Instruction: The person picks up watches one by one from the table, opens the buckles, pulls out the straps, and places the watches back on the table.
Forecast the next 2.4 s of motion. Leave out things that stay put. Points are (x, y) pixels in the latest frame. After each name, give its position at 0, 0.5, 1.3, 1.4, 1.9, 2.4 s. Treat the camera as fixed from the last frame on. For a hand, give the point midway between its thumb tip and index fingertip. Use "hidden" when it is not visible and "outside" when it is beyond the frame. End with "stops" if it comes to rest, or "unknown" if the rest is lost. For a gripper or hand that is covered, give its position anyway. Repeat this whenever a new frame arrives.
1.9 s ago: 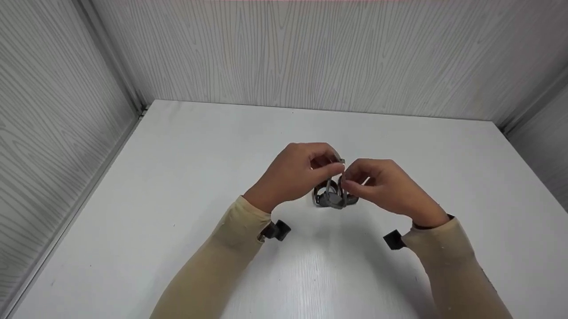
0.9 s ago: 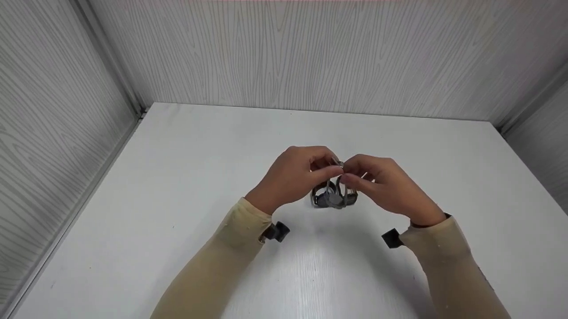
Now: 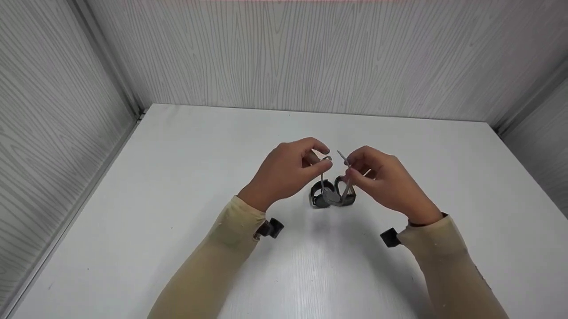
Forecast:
light gray watch: (333, 191) (331, 192) (328, 193) (327, 193) (319, 193) (300, 194)
left hand: (326, 158) (321, 168) (318, 173) (317, 173) (308, 168) (288, 169)
right hand: (342, 167) (341, 168) (339, 173) (339, 173) (329, 174) (309, 166)

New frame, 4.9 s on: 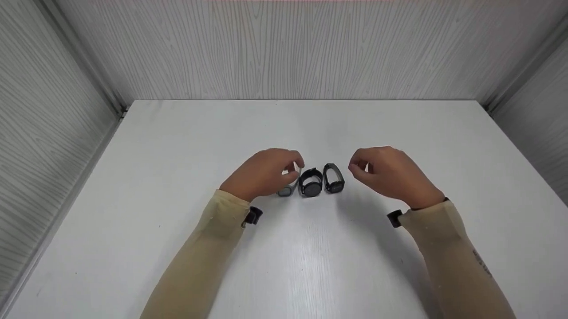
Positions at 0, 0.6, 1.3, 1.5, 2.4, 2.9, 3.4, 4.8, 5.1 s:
black round-faced watch: (311, 183) (312, 183) (340, 166) (345, 169) (333, 172) (331, 175) (332, 178) stops
left hand: (293, 168) (298, 183) (324, 172) (330, 178) (323, 175) (320, 176) (324, 176) stops
right hand: (348, 166) (346, 170) (345, 152) (346, 153) (337, 165) (335, 168) stops

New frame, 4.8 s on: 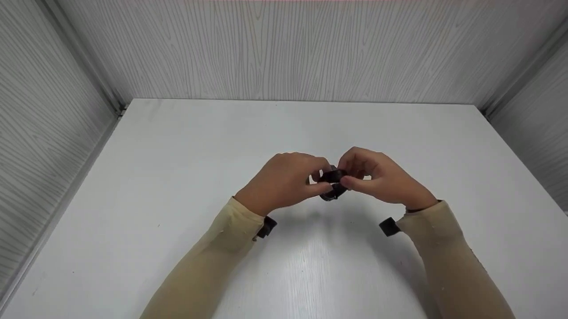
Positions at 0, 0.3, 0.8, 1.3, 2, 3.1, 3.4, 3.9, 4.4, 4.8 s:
right hand: (337, 174) (337, 172) (333, 175) (332, 177) (332, 177) (334, 172) (332, 172) (329, 175) (334, 156) (339, 166)

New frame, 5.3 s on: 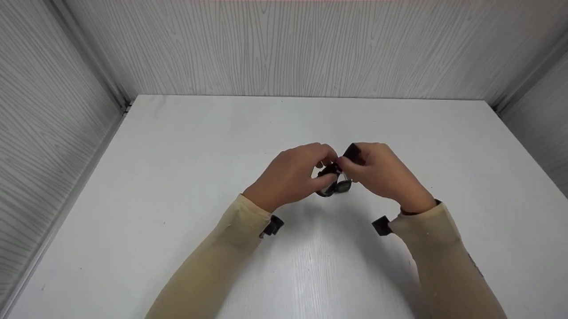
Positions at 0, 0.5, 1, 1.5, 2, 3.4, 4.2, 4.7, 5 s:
right hand: (341, 164) (339, 166) (338, 166) (338, 164) (336, 164) (333, 164) (331, 160) (336, 160) (335, 159)

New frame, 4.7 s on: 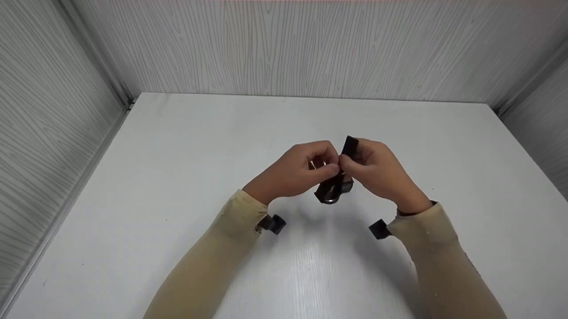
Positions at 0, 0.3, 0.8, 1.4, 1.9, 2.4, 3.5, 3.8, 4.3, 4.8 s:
black round-faced watch: (333, 180) (332, 176) (325, 162) stops
left hand: (331, 166) (331, 160) (329, 148) (331, 152) (330, 147) (331, 150) (331, 144) stops
right hand: (338, 160) (338, 158) (331, 148) (330, 146) (327, 147) (328, 146) (328, 150) (327, 150) (329, 151) (329, 146)

